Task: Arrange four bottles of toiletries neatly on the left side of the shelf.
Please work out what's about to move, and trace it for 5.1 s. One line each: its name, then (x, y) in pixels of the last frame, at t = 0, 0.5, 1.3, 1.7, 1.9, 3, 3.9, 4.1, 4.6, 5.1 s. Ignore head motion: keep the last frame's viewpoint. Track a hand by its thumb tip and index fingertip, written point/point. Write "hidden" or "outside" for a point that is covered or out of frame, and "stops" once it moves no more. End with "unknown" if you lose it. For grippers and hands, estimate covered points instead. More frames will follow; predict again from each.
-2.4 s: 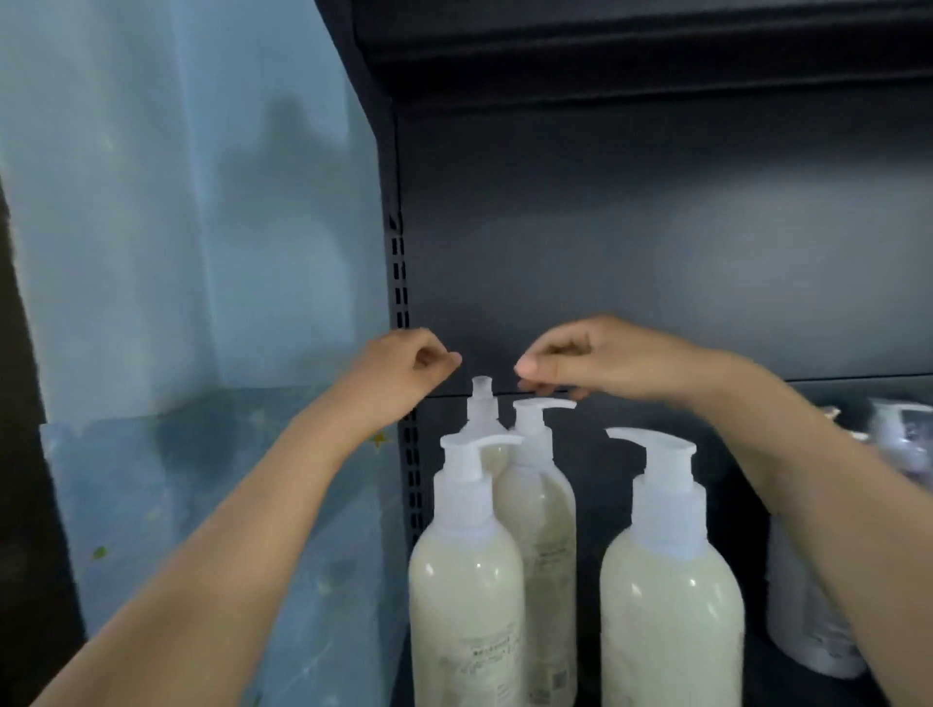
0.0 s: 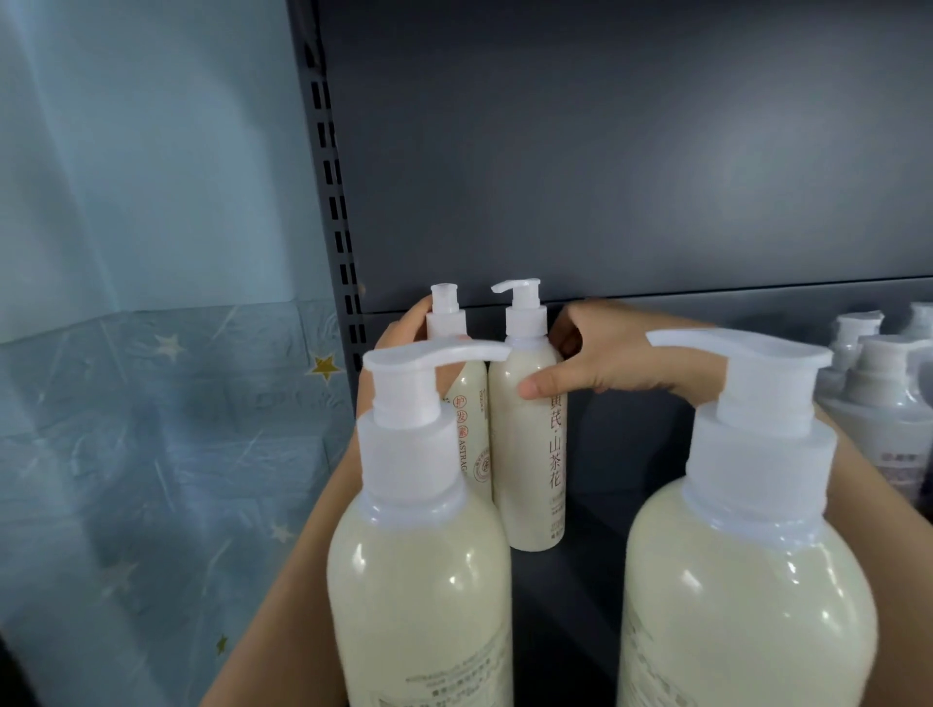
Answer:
tall cream pump bottle with red lettering: (420, 598) (420, 598) (420, 598) (420, 598) (420, 598) (420, 598) (402, 587) (407, 580) (517, 464) (582, 391)
tall cream pump bottle with red lettering: (746, 598) (746, 598) (746, 598) (746, 598) (746, 598) (746, 598) (693, 674) (681, 648) (723, 472) (684, 419)
right hand: (509, 366)/(551, 363) (489, 383)/(528, 332) (520, 384)/(517, 343) (508, 404)/(513, 348) (506, 392)/(515, 344) (647, 284)/(684, 284) (741, 619)/(683, 546) (722, 562)/(651, 501) (715, 377)/(722, 376) (675, 318)/(681, 337)

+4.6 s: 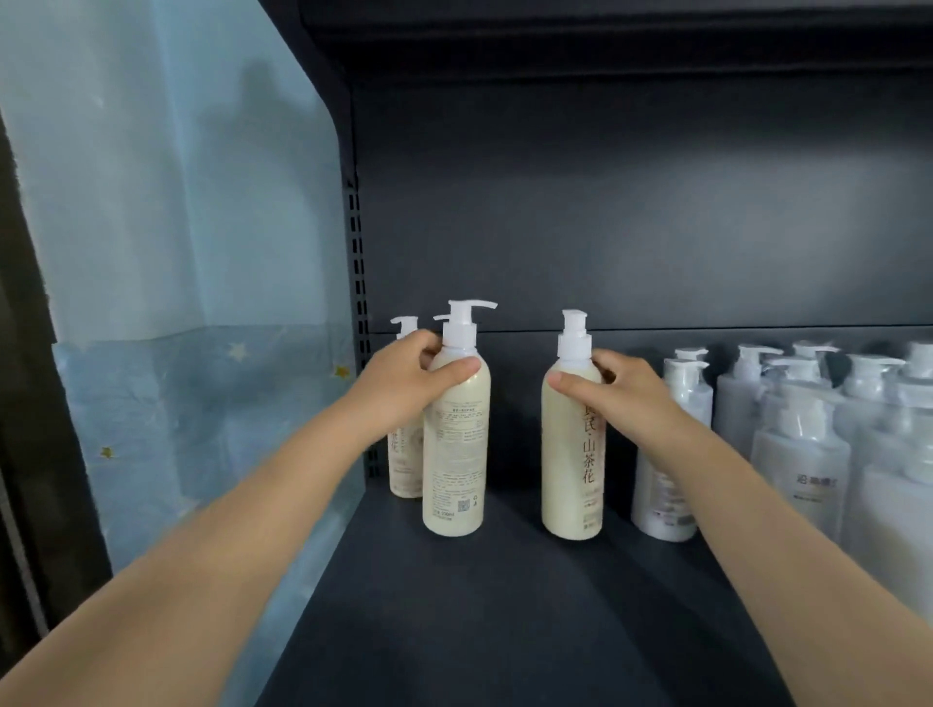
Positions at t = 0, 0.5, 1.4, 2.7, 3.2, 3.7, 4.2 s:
tall cream pump bottle with red lettering: (456, 433) (516, 396) (510, 420) stops
tall cream pump bottle with red lettering: (573, 437) (577, 416) (565, 420) (566, 417) stops
left hand: (476, 356)/(458, 355) (541, 326)/(516, 325) (523, 326)/(522, 303) (515, 335)/(530, 321) (519, 330)/(511, 324) (526, 332)/(508, 322) (523, 344)/(521, 323)
right hand: (548, 373)/(555, 373) (559, 345)/(567, 358) (568, 352)/(555, 349) (561, 356)/(564, 349) (562, 357)/(560, 349) (554, 361)/(557, 355) (549, 365)/(559, 357)

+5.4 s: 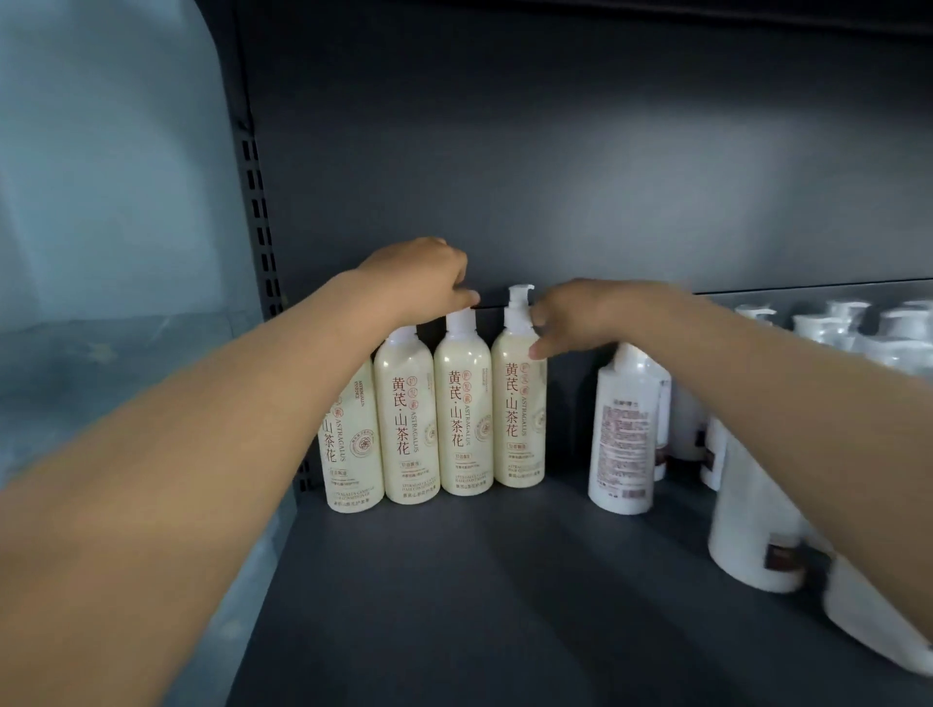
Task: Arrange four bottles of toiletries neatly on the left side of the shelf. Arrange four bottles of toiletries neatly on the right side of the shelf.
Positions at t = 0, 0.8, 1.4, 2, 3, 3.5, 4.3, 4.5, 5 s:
left hand: (479, 290)/(451, 281) (735, 281)/(629, 281) outside outside outside outside outside/(931, 318) outside/(931, 320) outside/(916, 343)
right hand: (521, 349)/(541, 329) outside outside outside outside outside outside outside outside

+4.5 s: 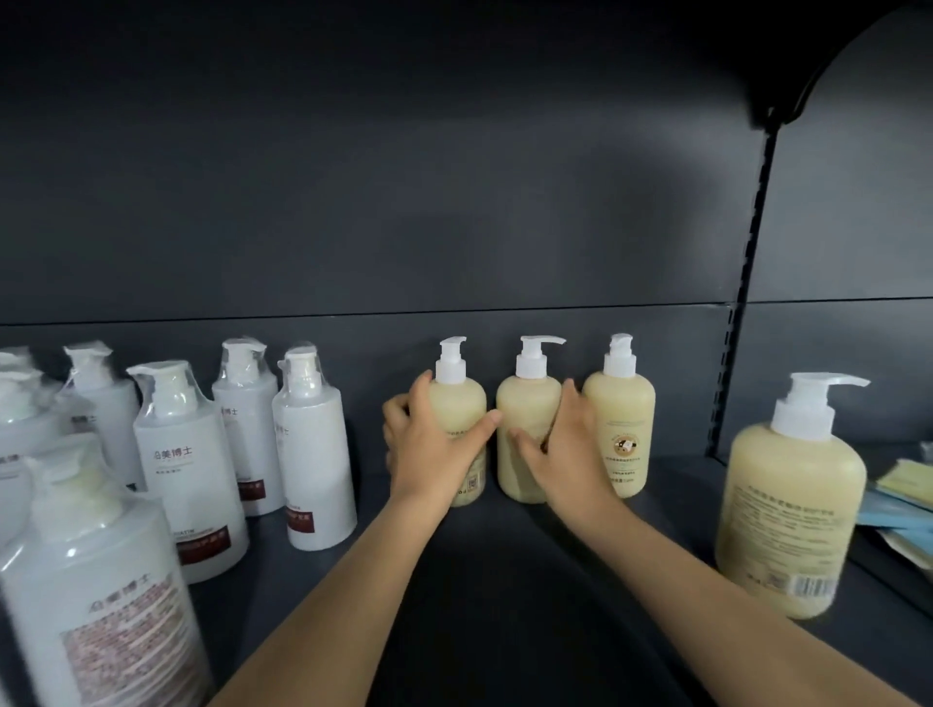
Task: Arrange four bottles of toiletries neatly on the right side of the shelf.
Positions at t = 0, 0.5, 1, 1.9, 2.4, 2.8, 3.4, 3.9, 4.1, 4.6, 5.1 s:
squat yellow pump bottle: (456, 430) (461, 428) (461, 427) (462, 430) (461, 429) (461, 428) (453, 429) (455, 430) (454, 429) (474, 436) (474, 436)
left hand: (496, 412)/(435, 367) (473, 418)/(439, 394) (486, 425)/(431, 396) (477, 432)/(429, 414) (485, 439)/(435, 413) (453, 451)/(438, 431) (462, 451)/(431, 411) (468, 451)/(431, 412) (469, 453)/(431, 413) (461, 444)/(419, 419) (601, 559)/(557, 498)
right hand: (509, 425)/(561, 374) (508, 432)/(530, 396) (515, 437)/(529, 404) (516, 437)/(531, 402) (516, 437)/(531, 405) (517, 439)/(533, 405) (508, 452)/(541, 408) (507, 454)/(550, 412) (508, 457)/(549, 416) (548, 503)/(559, 482) (827, 647)/(824, 581)

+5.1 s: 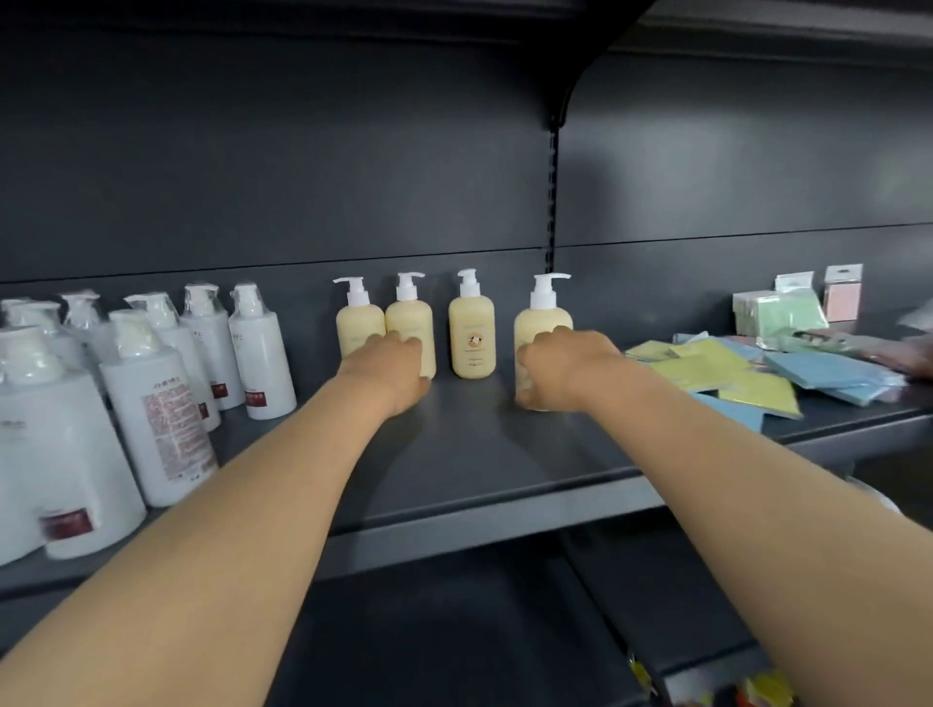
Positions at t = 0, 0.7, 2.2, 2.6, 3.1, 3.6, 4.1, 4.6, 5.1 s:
squat yellow pump bottle: (542, 338) (541, 353) (496, 324) stops
left hand: (426, 371)/(409, 350) (463, 281)/(452, 271) (463, 284)/(456, 277) (468, 299)/(458, 275) stops
right hand: (517, 385)/(530, 367) (514, 334)/(552, 314) (488, 308)/(491, 287) (489, 301)/(504, 294) (486, 310)/(506, 294) (483, 308)/(501, 297) (484, 307)/(507, 302) (496, 310)/(508, 300) (494, 310)/(506, 300)

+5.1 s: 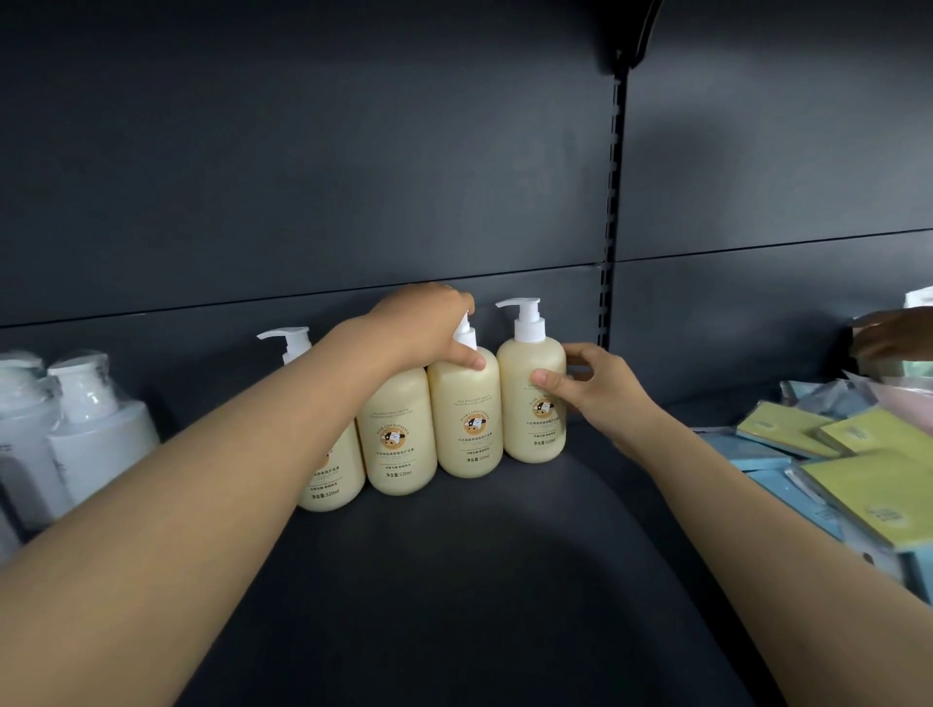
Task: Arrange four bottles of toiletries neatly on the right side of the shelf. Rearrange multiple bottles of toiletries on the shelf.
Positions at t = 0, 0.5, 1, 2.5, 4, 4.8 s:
squat yellow pump bottle: (466, 405) (466, 405) (447, 408) (447, 408) hidden hidden
left hand: (486, 361)/(465, 314) (485, 362)/(462, 317) (443, 304)/(415, 282) unknown
right hand: (530, 370)/(545, 348) (530, 371)/(535, 349) (562, 420)/(587, 396) unknown

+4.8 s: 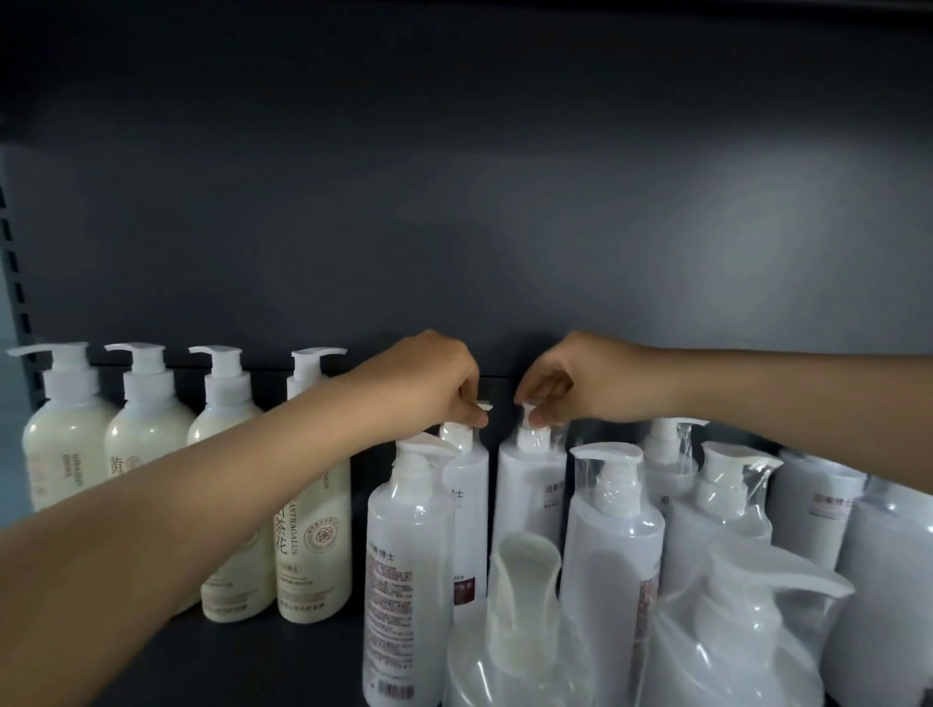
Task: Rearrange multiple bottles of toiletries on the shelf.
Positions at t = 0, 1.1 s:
right hand: (524, 424)/(511, 400) (520, 431)/(533, 416)

